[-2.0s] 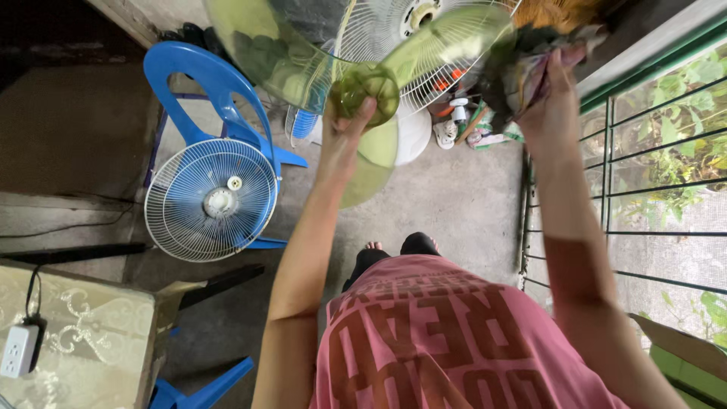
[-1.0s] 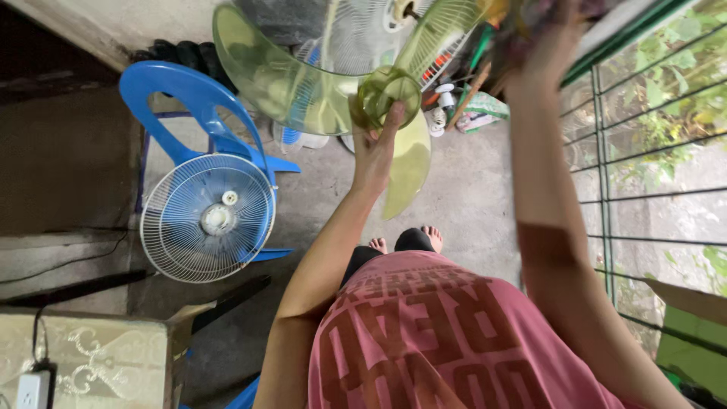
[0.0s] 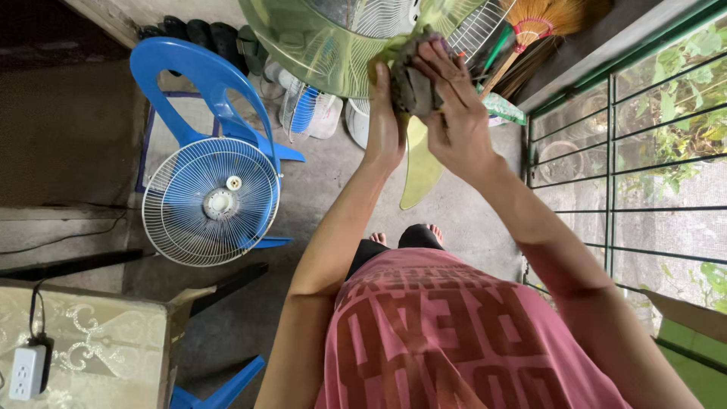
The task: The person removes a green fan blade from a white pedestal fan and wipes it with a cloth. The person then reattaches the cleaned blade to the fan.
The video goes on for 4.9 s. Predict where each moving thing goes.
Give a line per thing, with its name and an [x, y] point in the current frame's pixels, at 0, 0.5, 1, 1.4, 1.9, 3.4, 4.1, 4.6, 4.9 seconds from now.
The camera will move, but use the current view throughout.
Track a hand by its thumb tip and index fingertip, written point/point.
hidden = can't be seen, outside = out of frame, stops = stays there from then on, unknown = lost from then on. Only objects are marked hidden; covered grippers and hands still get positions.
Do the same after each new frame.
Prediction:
translucent green fan blade: [393, 61] [392, 57] [397, 52] [411, 68] [398, 52] [306, 109] [256, 115] [300, 107] [285, 95]
gray patterned cloth: [416, 77] [408, 82] [407, 105] [446, 69] [413, 91] [340, 156] [283, 106] [360, 68] [316, 85]
left hand: [373, 67]/[397, 48] [371, 63]/[406, 46] [364, 61]/[406, 43] [389, 73]/[400, 55] [385, 74]/[401, 51] [313, 97]/[268, 82] [270, 120]/[241, 79] [294, 115]/[275, 69] [294, 105]/[284, 65]
right hand: [437, 112]/[420, 74] [438, 121]/[415, 78] [441, 129]/[421, 99] [446, 92]/[446, 72] [437, 101]/[421, 69] [374, 170]/[355, 139] [307, 125]/[293, 106] [363, 51]/[363, 52] [336, 101]/[325, 82]

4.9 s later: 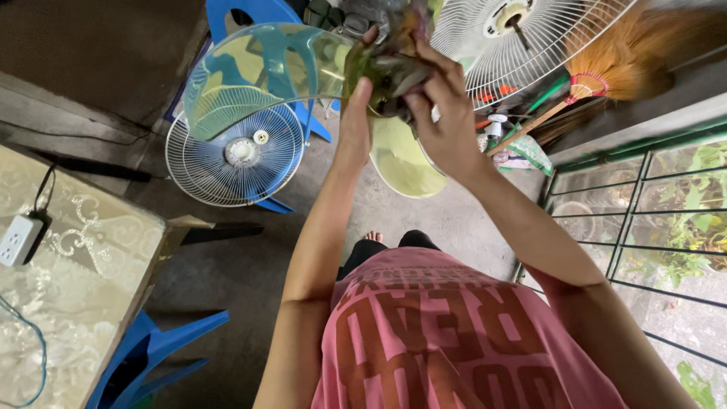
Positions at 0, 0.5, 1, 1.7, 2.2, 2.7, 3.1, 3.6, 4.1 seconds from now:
translucent green fan blade: [363, 70] [366, 66] [371, 68] [385, 72] [393, 86] [384, 76] [401, 83] [394, 74] [391, 73]
gray patterned cloth: [400, 68] [437, 77] [407, 74] [431, 117] [429, 133] [445, 124] [430, 128] [417, 127] [431, 143]
left hand: [371, 82]/[371, 41] [340, 61]/[357, 28] [365, 86]/[384, 43] [378, 103]/[374, 39] [415, 127]/[400, 58] [358, 90]/[366, 45] [415, 119]/[407, 64] [400, 101]/[383, 45] [396, 101]/[379, 45]
right hand: [413, 90]/[410, 68] [435, 81]/[434, 74] [431, 96]/[420, 64] [434, 99]/[425, 81] [429, 115]/[428, 76] [455, 129]/[458, 98] [424, 133]/[425, 109] [426, 140]/[431, 113] [423, 133]/[421, 120]

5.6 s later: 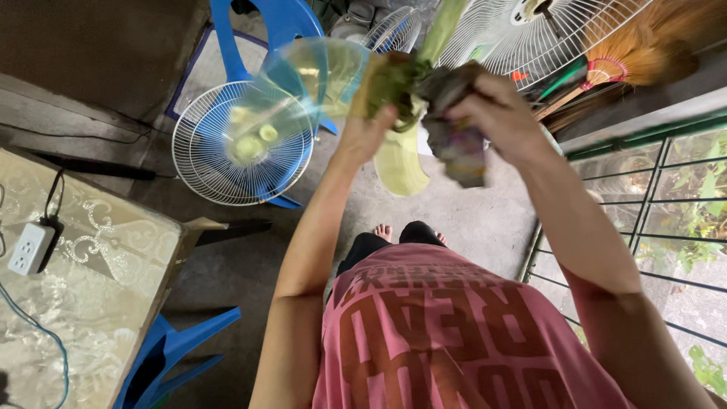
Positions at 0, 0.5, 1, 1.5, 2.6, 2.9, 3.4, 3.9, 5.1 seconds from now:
translucent green fan blade: [395, 86] [412, 102] [430, 102] [497, 92] outside outside outside [700, 262] [630, 104]
gray patterned cloth: [454, 120] [491, 21] [499, 18] [555, 110] outside outside outside hidden hidden
left hand: [401, 109]/[393, 54] [398, 103]/[414, 66] [421, 93]/[428, 61] [519, 131]/[522, 78] outside outside [719, 407]/[712, 363] [670, 224]/[685, 214] [685, 1]/outside
right hand: [453, 110]/[447, 105] [515, 9]/outside [516, 32]/[515, 11] [556, 136]/[559, 93] outside outside outside [709, 299]/[709, 271] [638, 121]/[651, 90]

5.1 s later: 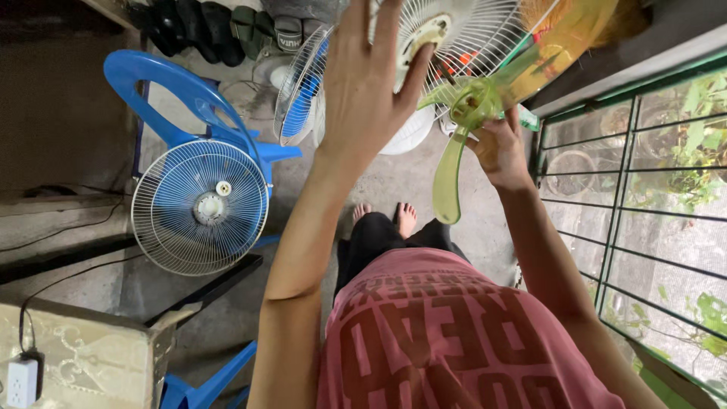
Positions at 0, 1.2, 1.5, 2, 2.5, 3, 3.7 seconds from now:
translucent green fan blade: [477, 102] [483, 98] [484, 106] [486, 112] [507, 120] [495, 114] [517, 124]
left hand: [424, 44]/outside [409, 66]/[434, 0] [408, 64]/[431, 5] [401, 67]/[425, 9] [387, 73]/[415, 9] [399, 71]/[422, 14] [419, 78]/[440, 28]
right hand: [486, 120]/[494, 82] [485, 125]/[512, 90] [484, 131]/[511, 94] [486, 134]/[514, 98] [509, 136]/[528, 99] [477, 136]/[510, 99] [494, 156]/[518, 129]

